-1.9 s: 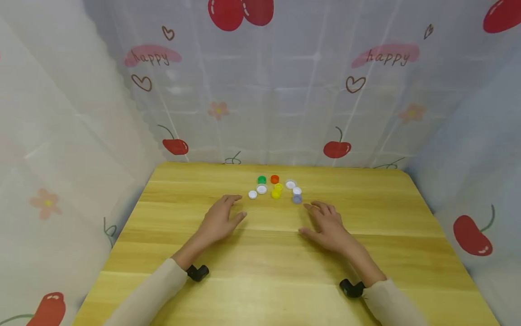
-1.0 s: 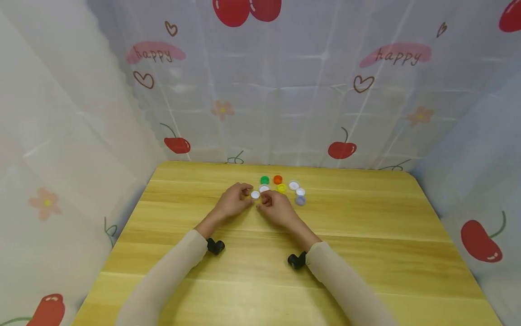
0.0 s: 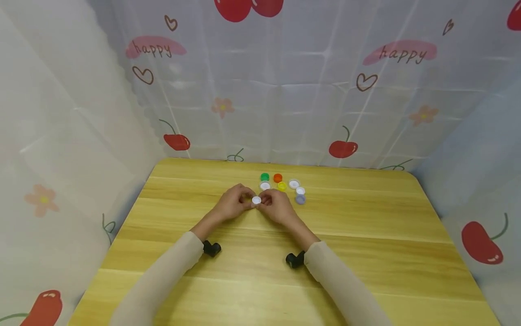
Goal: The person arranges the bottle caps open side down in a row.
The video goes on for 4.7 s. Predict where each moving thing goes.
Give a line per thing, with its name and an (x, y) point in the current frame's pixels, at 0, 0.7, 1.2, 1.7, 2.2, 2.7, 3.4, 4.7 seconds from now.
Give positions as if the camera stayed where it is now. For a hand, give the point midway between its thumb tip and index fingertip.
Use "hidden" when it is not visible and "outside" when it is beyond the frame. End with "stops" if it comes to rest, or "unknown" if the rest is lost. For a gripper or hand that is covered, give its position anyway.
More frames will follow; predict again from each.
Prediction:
white bottle cap with printed top: (256, 200) (271, 218) (274, 224) (275, 227) (274, 226) (276, 230) (281, 230) (232, 230)
left hand: (258, 202) (271, 220) (273, 226) (273, 229) (270, 227) (273, 230) (279, 232) (233, 232)
right hand: (260, 202) (275, 220) (277, 227) (279, 231) (277, 227) (281, 232) (284, 232) (236, 233)

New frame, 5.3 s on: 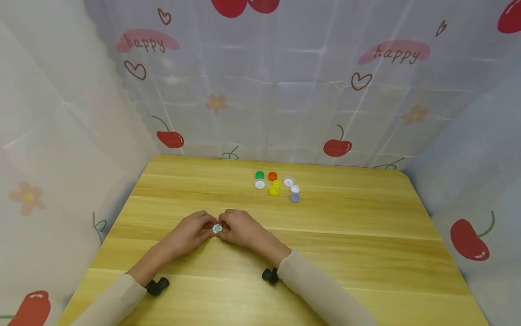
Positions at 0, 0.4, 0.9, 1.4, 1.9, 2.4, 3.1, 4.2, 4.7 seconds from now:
white bottle cap with translucent rim: (260, 185) (260, 185) (260, 185) (260, 185) (259, 185) (260, 190) (274, 220) (272, 232) (266, 223)
left hand: (219, 230) (221, 232) (243, 196) (258, 186) (259, 187) (262, 192) (273, 222) (267, 233) (261, 223)
right hand: (221, 231) (226, 224) (264, 191) (265, 186) (263, 187) (264, 191) (278, 221) (275, 233) (275, 225)

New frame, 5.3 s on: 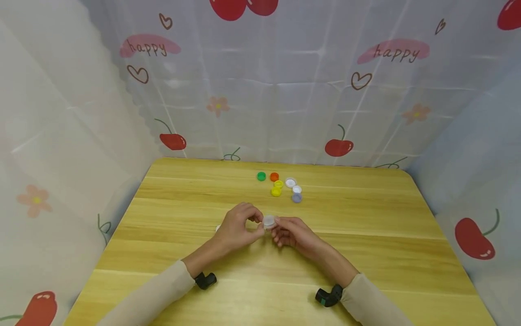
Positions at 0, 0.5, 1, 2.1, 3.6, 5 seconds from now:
white bottle cap with translucent rim: (269, 222) (272, 226) (278, 222) (253, 230) (240, 231) (240, 231)
left hand: (263, 224) (267, 228) (275, 225) (253, 233) (257, 214) (275, 198)
right hand: (274, 224) (277, 228) (282, 226) (257, 234) (265, 207) (278, 198)

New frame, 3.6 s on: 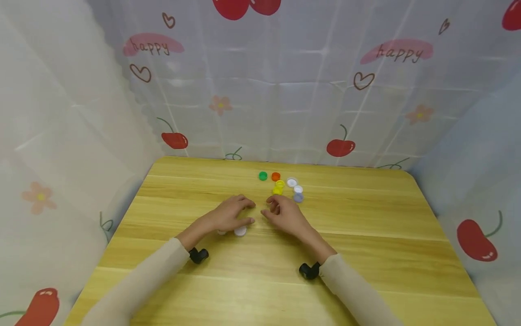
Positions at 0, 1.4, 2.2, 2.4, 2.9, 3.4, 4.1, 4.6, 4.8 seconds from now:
yellow bottle cap: (278, 191) (276, 196) (283, 218) (283, 219) (279, 224) (279, 227) (283, 227) (279, 226) (277, 228)
left hand: (258, 213) (277, 198) (282, 222) (280, 221) (275, 224) (275, 229) stops
right hand: (266, 207) (279, 198) (287, 222) (287, 222) (282, 226) (286, 225) (286, 227) (283, 230) (281, 232)

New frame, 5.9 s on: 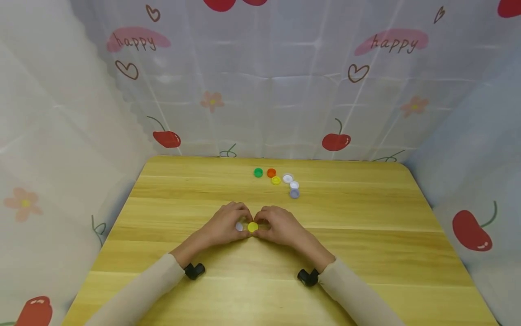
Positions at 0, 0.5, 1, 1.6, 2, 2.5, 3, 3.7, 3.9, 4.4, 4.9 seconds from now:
translucent lavender bottle cap: (294, 194) (294, 194) (294, 194) (293, 195) (291, 198) (284, 213) (281, 227) (279, 237) (278, 236) (280, 237) (281, 228)
left hand: (254, 230) (268, 214) (289, 197) (292, 196) (290, 198) (284, 214) (282, 228) (275, 237) (275, 236) (278, 237) (279, 233)
right hand: (255, 229) (284, 211) (299, 196) (296, 198) (294, 199) (289, 215) (286, 229) (282, 238) (282, 237) (284, 236) (284, 232)

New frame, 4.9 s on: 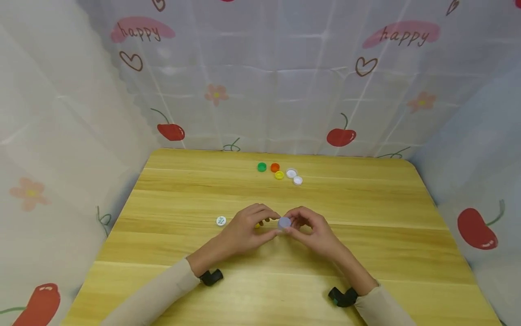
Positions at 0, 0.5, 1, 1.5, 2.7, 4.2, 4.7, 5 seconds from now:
translucent lavender bottle cap: (284, 223) (282, 225) (274, 220) (271, 221) (270, 221) hidden hidden hidden
plain white bottle cap: (298, 180) (298, 180) (298, 180) (298, 180) (298, 180) (288, 215) (288, 220) (286, 224)
left hand: (282, 227) (281, 227) (274, 223) (272, 223) (294, 185) (286, 217) (283, 221) (283, 228)
right hand: (287, 227) (284, 228) (276, 222) (273, 223) (301, 182) (291, 217) (292, 224) (289, 227)

